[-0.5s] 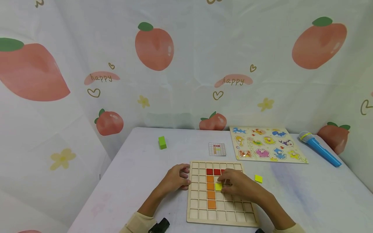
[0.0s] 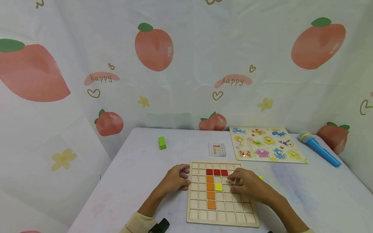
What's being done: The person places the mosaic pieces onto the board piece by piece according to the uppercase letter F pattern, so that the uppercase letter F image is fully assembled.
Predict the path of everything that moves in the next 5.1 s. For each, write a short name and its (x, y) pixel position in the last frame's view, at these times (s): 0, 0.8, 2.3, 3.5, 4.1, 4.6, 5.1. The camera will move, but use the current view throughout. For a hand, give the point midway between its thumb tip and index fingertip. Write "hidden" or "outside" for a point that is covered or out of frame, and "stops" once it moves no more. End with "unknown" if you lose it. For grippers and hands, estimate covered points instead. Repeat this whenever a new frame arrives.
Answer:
yellow square mosaic tile: (261, 178) (261, 178) (258, 179) (253, 178) (244, 177) (237, 180) (231, 183)
right hand: (227, 187) (246, 181) (257, 182) (252, 181) (243, 180) (235, 182) (228, 187)

